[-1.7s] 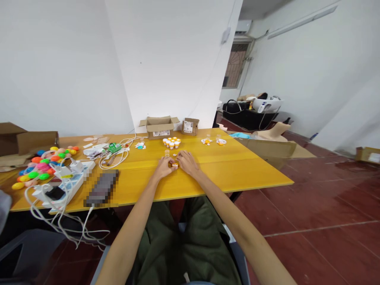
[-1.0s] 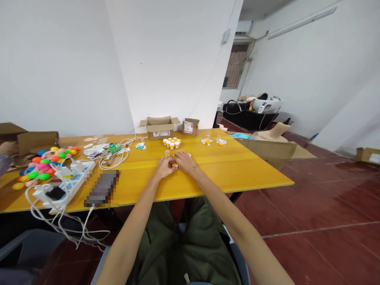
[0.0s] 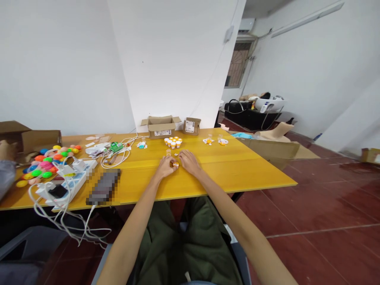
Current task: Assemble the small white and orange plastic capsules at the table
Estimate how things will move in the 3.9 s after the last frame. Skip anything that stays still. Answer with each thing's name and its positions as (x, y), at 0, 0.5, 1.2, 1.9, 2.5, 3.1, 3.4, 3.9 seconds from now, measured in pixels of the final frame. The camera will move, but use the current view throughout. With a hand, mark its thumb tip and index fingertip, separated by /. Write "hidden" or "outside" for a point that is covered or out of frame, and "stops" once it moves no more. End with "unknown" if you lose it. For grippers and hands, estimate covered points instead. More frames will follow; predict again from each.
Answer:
right hand: (178, 157)/(176, 160) (176, 162)/(173, 165) (176, 164)/(172, 165) (176, 164)/(173, 163) (175, 163)/(173, 165) (176, 163)/(174, 166) (176, 163)/(174, 165) (192, 156)/(190, 157)

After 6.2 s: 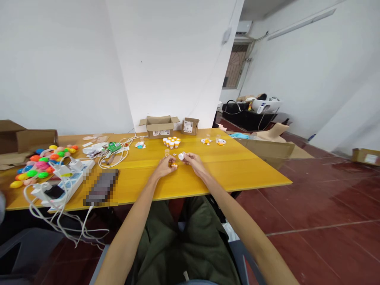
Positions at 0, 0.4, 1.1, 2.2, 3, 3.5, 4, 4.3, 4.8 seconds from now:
right hand: (182, 155)/(182, 158) (177, 161)/(178, 162) (178, 160)/(179, 164) (179, 164)/(174, 165) (178, 167)/(172, 166) (178, 168)/(172, 166) (178, 167)/(172, 166) (178, 167)/(173, 166) (182, 163)/(178, 163)

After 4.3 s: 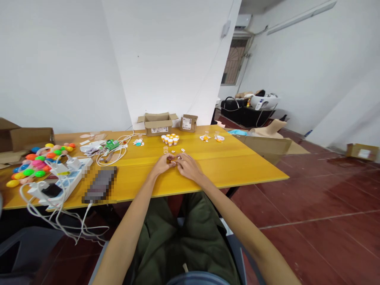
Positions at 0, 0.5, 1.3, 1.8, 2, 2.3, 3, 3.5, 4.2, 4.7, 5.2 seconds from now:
right hand: (177, 164)/(171, 163) (180, 160)/(177, 160) (178, 155)/(178, 160) (175, 158)/(175, 161) (175, 158)/(174, 162) (174, 159)/(173, 162) (173, 160)/(170, 161) stops

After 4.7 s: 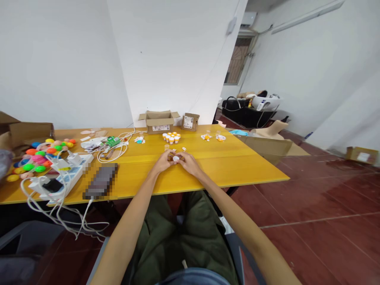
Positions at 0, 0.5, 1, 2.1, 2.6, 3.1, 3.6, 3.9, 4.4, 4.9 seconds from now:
right hand: (174, 161)/(172, 158) (174, 160)/(172, 159) (174, 160)/(172, 159) (174, 161)/(172, 159) (175, 161)/(172, 159) (174, 161)/(172, 159) (185, 152)/(181, 152) (183, 153)/(181, 153) (177, 156)/(176, 157) (173, 155)/(174, 153)

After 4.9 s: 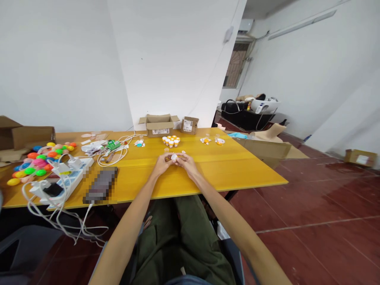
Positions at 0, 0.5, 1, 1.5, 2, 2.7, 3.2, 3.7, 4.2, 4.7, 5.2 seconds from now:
small white plastic insert: hidden hidden hidden hidden hidden hidden (186, 156) (184, 156) (175, 156) (167, 152) (167, 151)
left hand: (175, 161)/(176, 156) (177, 162)/(175, 157) (177, 162)/(175, 156) (177, 163)/(176, 158) (177, 163)/(175, 158) (176, 162)/(177, 158) (170, 163)/(174, 159) (171, 162)/(172, 156) (174, 158)/(175, 158) (169, 154)/(167, 155) (167, 153)/(165, 154)
right hand: (173, 158)/(174, 156) (174, 159)/(174, 158) (174, 158)/(173, 159) (174, 158)/(174, 160) (173, 157)/(175, 160) (173, 157)/(174, 164) (188, 157)/(187, 155) (184, 157)/(181, 158) (173, 155)/(174, 158) (185, 152)/(181, 151) (182, 156)/(178, 157)

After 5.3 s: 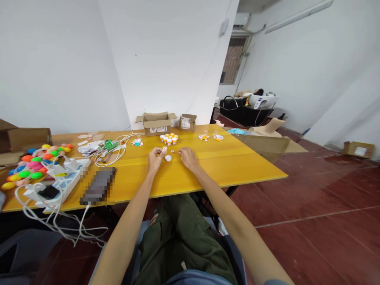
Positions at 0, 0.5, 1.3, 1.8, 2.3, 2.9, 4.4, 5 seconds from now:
tiny white and orange part: (179, 152) (173, 152) stops
left hand: (165, 151)/(163, 152) (168, 153)/(165, 153) (171, 155)/(168, 154) stops
right hand: (180, 154)/(176, 155) (173, 152)/(170, 152) (170, 152)/(171, 153) (172, 152)/(173, 155) (172, 152)/(170, 155) (173, 152)/(167, 150) stops

